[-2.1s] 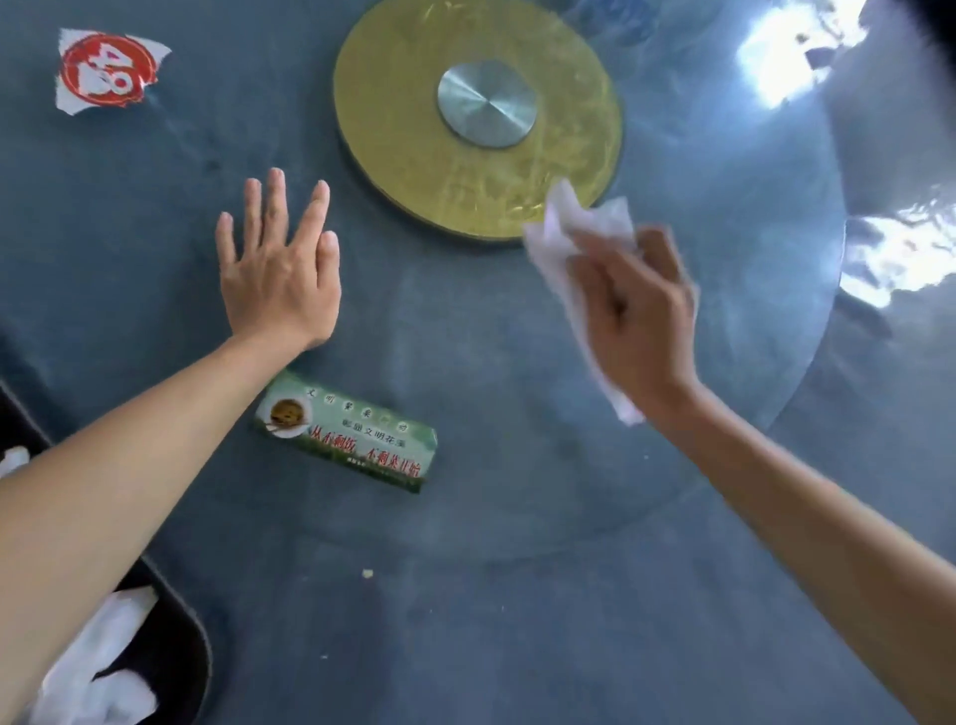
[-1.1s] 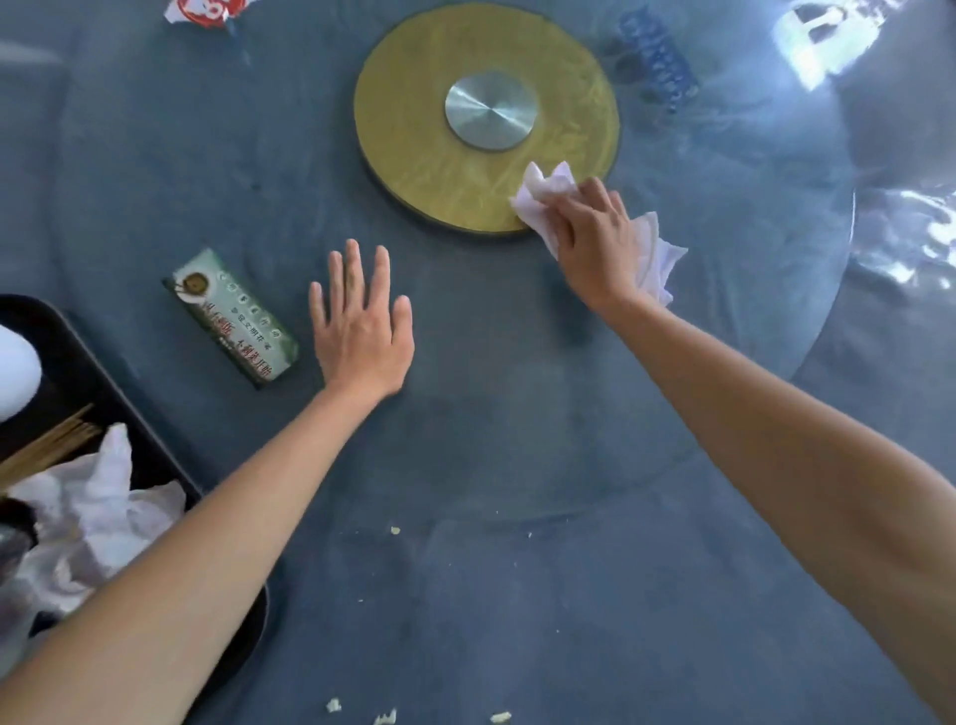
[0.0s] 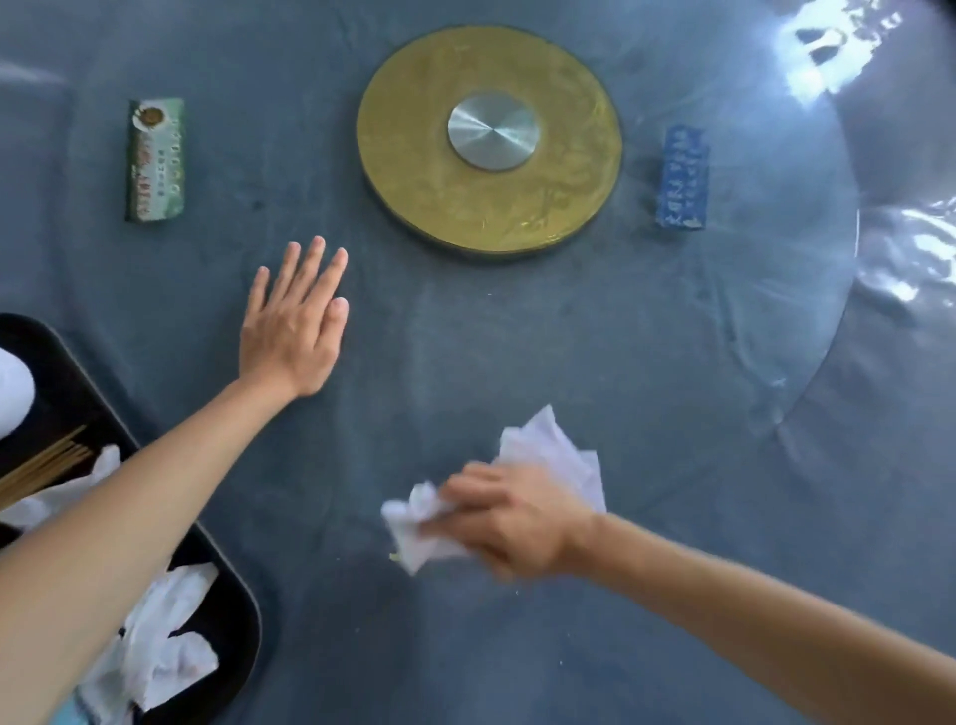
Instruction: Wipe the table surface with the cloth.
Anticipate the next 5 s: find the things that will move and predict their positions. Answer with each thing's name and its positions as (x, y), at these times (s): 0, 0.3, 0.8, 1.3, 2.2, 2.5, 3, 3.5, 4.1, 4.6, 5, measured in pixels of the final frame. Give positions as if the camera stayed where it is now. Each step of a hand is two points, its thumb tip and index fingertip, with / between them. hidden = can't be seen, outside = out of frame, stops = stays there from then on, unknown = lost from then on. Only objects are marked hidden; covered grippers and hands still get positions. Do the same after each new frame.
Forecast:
white cloth: (500, 486) (633, 231) (615, 363) (496, 569) (493, 532) (539, 597) (601, 686) (563, 672) (503, 659) (422, 647) (356, 710)
left hand: (334, 303)/(336, 257) (398, 323)/(382, 283) (343, 298)/(332, 256) (356, 323)/(373, 279) (355, 313)/(362, 266) (325, 441)/(338, 384) (378, 595)/(393, 530) (326, 639)/(343, 573) (348, 656)/(358, 582) (321, 700)/(297, 613) outside
right hand: (468, 527)/(429, 523) (588, 194)/(575, 178) (575, 360)/(556, 339) (461, 633)/(420, 640) (451, 549)/(422, 555) (504, 556)/(478, 550) (583, 635)/(575, 590) (510, 620)/(538, 562) (456, 601)/(482, 554) (373, 597)/(375, 560) (319, 693)/(294, 662)

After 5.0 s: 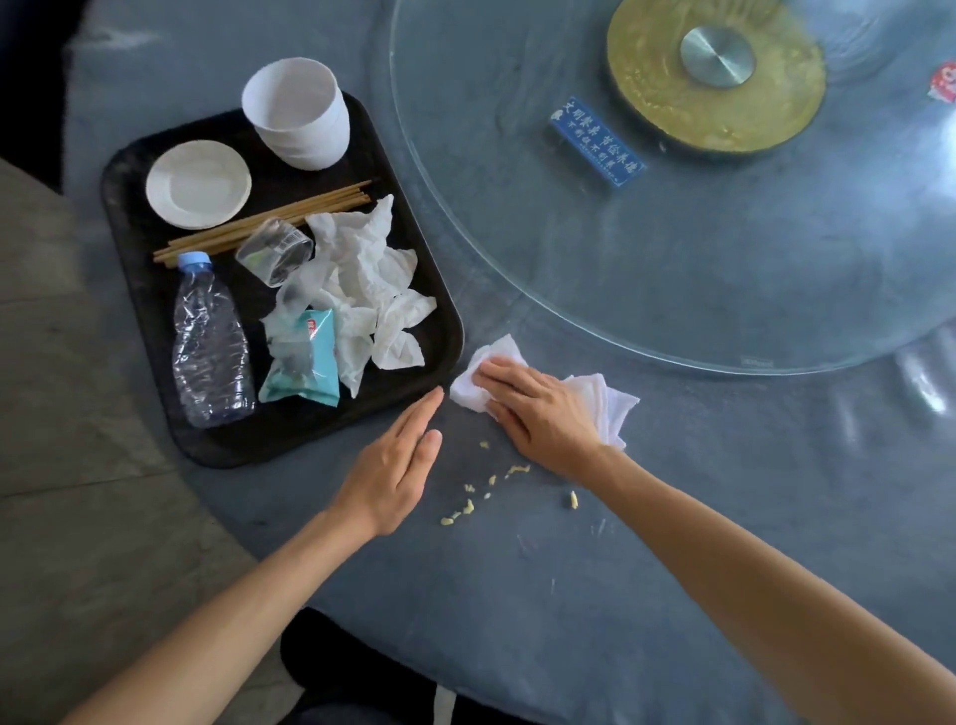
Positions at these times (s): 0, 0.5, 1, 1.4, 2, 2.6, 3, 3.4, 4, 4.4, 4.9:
white cloth: (541, 395) (569, 373) (527, 466) (541, 480) (566, 464) stops
small black waste bin: (317, 646) (317, 646) (317, 646) (317, 646) (317, 646) (317, 646) (335, 650) (332, 656) outside outside (400, 719)
pale food crumbs: (481, 487) (481, 487) (464, 507) (464, 558) stops
left hand: (433, 431)/(439, 391) (492, 390)/(507, 350) (437, 490)/(468, 482) (454, 501)/(485, 479) (402, 590)/(399, 521) outside (320, 695)/(303, 693) (314, 709)/(317, 697) outside outside outside
right hand: (494, 400)/(480, 377) (511, 380)/(503, 362) (522, 492)/(503, 472) (544, 511)/(526, 485) (421, 604)/(401, 543) (301, 681)/(289, 634) (368, 637)/(364, 603) (382, 635)/(356, 619) outside (389, 719)/(372, 695) (530, 486)/(517, 454)

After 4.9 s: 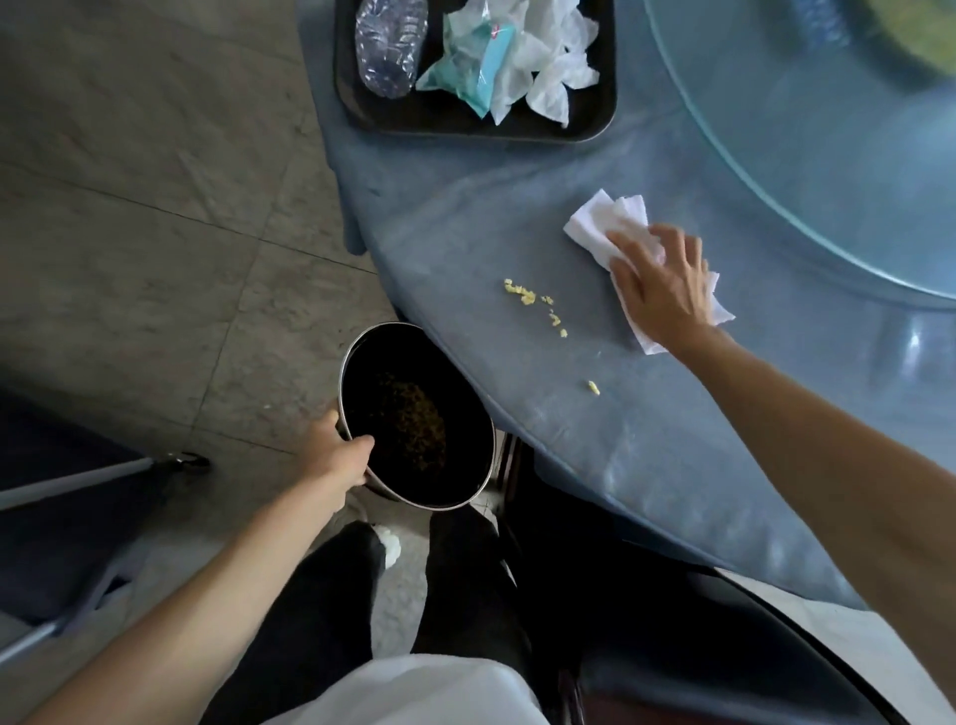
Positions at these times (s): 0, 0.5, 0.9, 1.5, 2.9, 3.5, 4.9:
white cloth: (647, 272) (493, 335) (677, 322) (478, 392) (527, 319) stops
small black waste bin: (417, 417) (428, 412) (436, 423) (438, 452) (374, 442) (331, 459) (358, 453)
pale food crumbs: (538, 302) (465, 359) hidden hidden hidden hidden hidden
left hand: (363, 443)/(358, 420) (376, 432)/(368, 394) (388, 436)/(381, 396) (391, 461)/(393, 423) (319, 476)/(309, 436) (289, 498)/(288, 466) (304, 440)/(283, 417)
right hand: (620, 258)/(618, 233) (477, 344)/(451, 318) (661, 302)/(661, 279) (466, 390)/(443, 364) (446, 353)/(443, 324) (383, 446)/(384, 434) (327, 461)/(332, 412)

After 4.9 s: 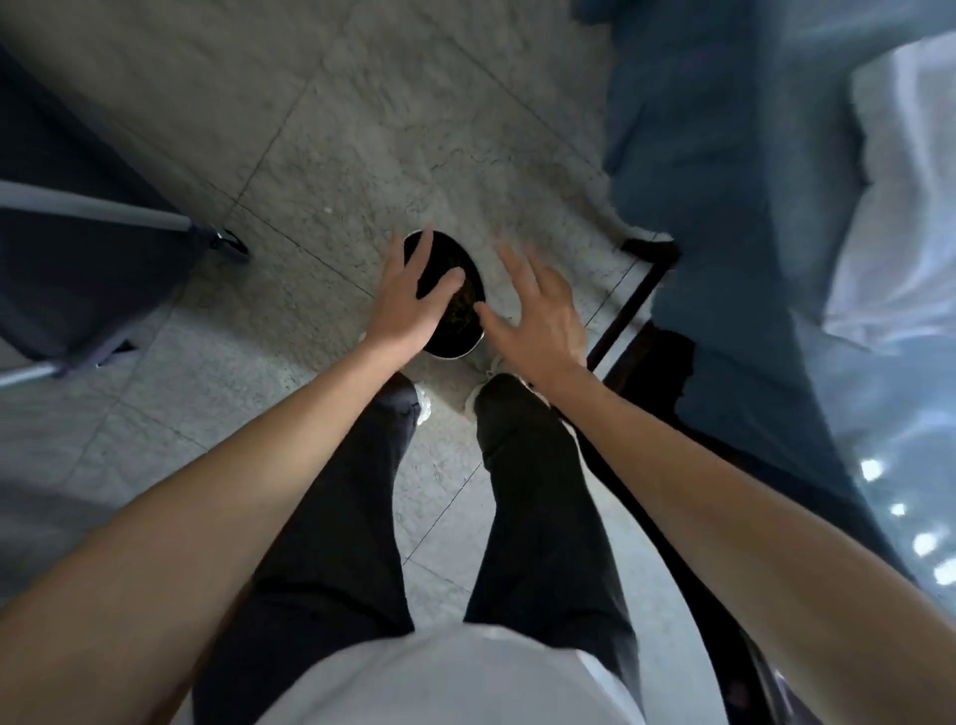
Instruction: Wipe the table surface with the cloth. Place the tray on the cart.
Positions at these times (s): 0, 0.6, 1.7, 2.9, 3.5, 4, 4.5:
white cloth: (904, 202) (904, 202) outside hidden hidden hidden hidden
left hand: (462, 265)/(429, 223) (954, 122)/(911, 42) outside unknown
right hand: (479, 304)/(503, 241) outside outside unknown

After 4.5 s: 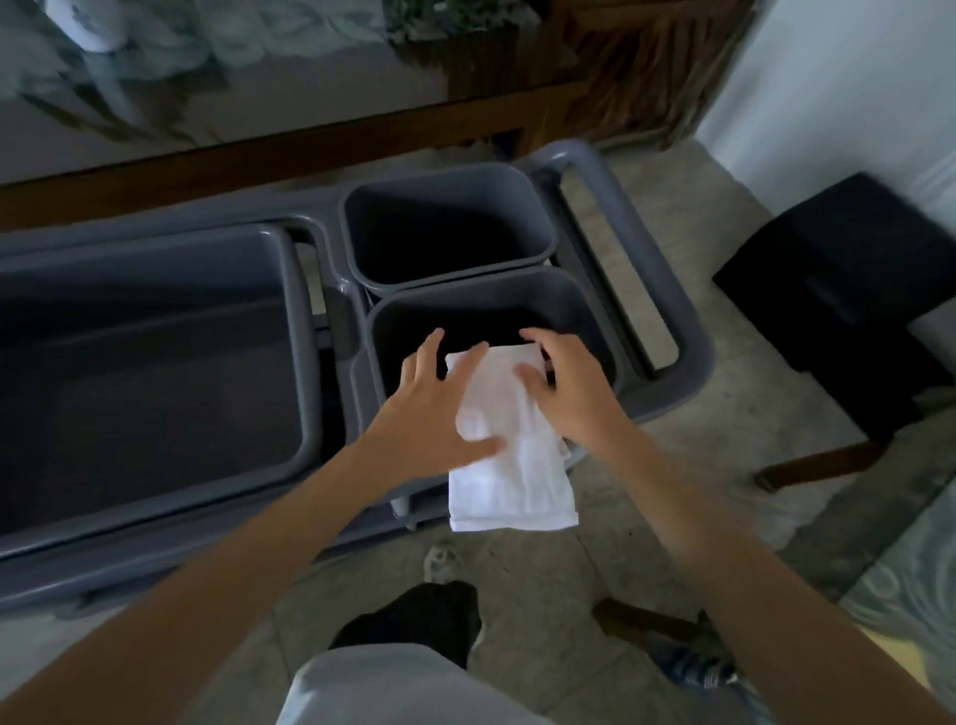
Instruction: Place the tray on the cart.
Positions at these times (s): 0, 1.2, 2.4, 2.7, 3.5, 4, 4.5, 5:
left hand: (506, 441)/(479, 350) (378, 653)/(264, 615) unknown
right hand: (520, 368)/(523, 336) (413, 608)/(326, 495) unknown

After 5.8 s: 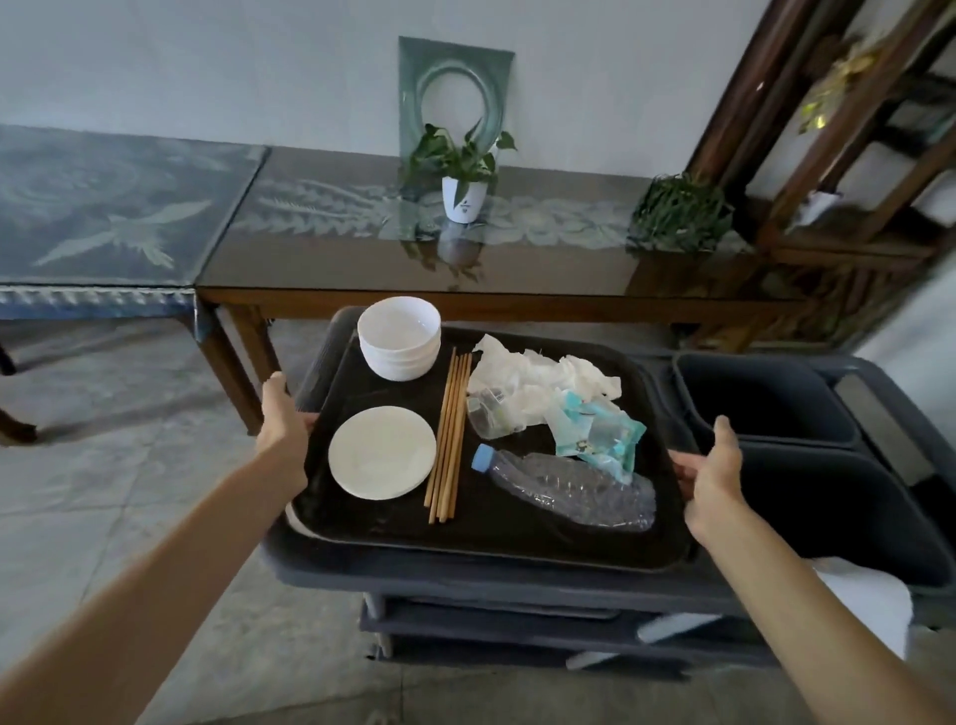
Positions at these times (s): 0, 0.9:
black tray with dishes and trash: (490, 445) (507, 436)
left hand: (275, 372)/(335, 416) (336, 381)/(353, 416)
right hand: (714, 416)/(649, 455) (692, 423)/(645, 444)

